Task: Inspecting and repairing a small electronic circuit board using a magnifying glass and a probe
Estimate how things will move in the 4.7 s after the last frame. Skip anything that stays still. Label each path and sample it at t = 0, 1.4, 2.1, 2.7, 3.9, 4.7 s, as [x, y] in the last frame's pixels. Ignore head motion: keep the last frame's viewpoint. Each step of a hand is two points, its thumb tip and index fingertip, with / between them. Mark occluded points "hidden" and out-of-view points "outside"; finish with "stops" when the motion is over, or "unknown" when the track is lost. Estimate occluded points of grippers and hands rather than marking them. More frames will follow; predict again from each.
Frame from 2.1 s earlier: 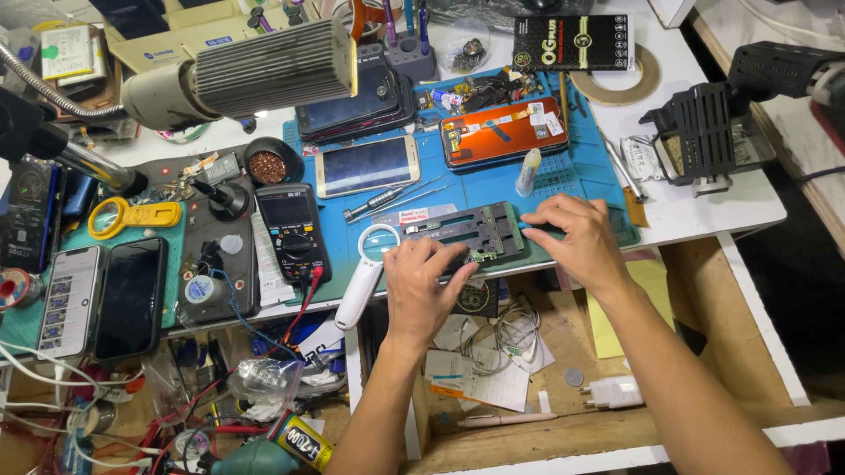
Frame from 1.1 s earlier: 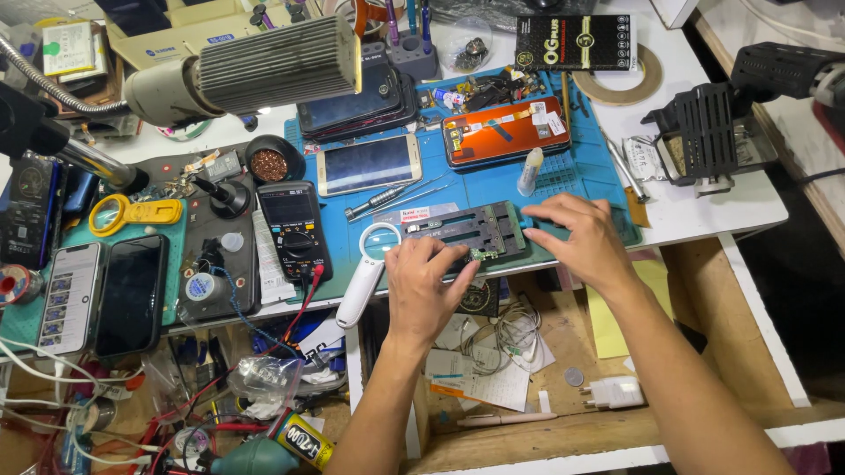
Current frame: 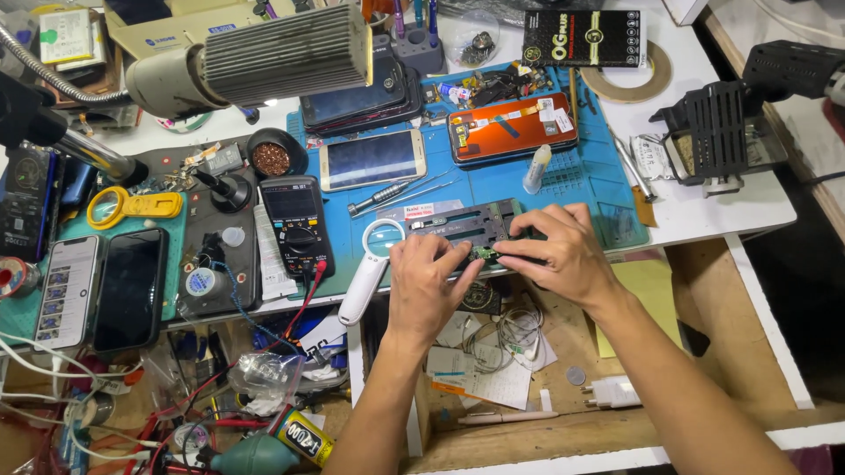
right hand: [503, 255]/[499, 248] [537, 230]/[532, 217] [536, 227]/[530, 209] [537, 227]/[531, 215] [535, 229]/[534, 221] [532, 226]/[530, 209]

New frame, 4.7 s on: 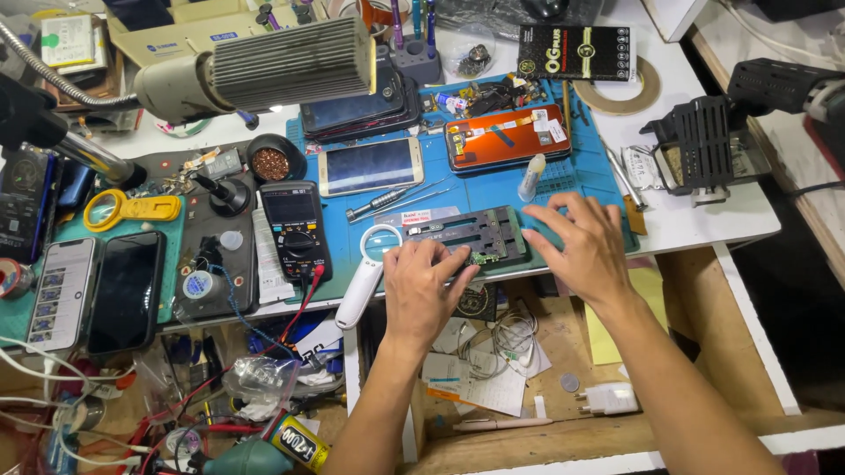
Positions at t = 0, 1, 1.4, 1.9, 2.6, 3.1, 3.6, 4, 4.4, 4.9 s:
right hand: [528, 233]/[525, 216] [497, 262]/[497, 258] [506, 255]/[502, 242] [534, 237]/[528, 227] [528, 237]/[526, 221] [530, 234]/[524, 225] [534, 233]/[529, 220] [530, 236]/[529, 224] stops

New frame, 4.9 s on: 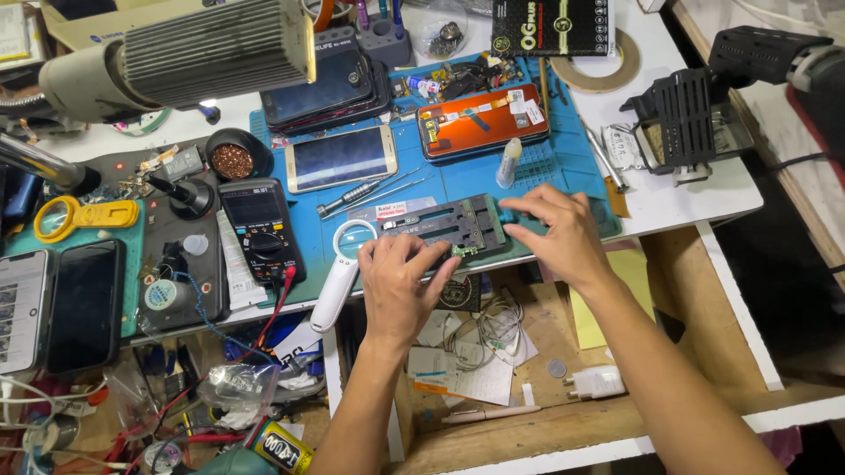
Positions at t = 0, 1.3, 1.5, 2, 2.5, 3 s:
left hand: [455, 259]/[445, 251] [456, 262]/[443, 246] [456, 261]/[443, 247] [456, 263]/[442, 248] [422, 270]/[418, 258] outside/[461, 459]
right hand: [506, 229]/[504, 205] [507, 226]/[505, 215] [507, 227]/[505, 215] [508, 227]/[501, 213] [525, 215]/[519, 190] [640, 235]/[625, 224]

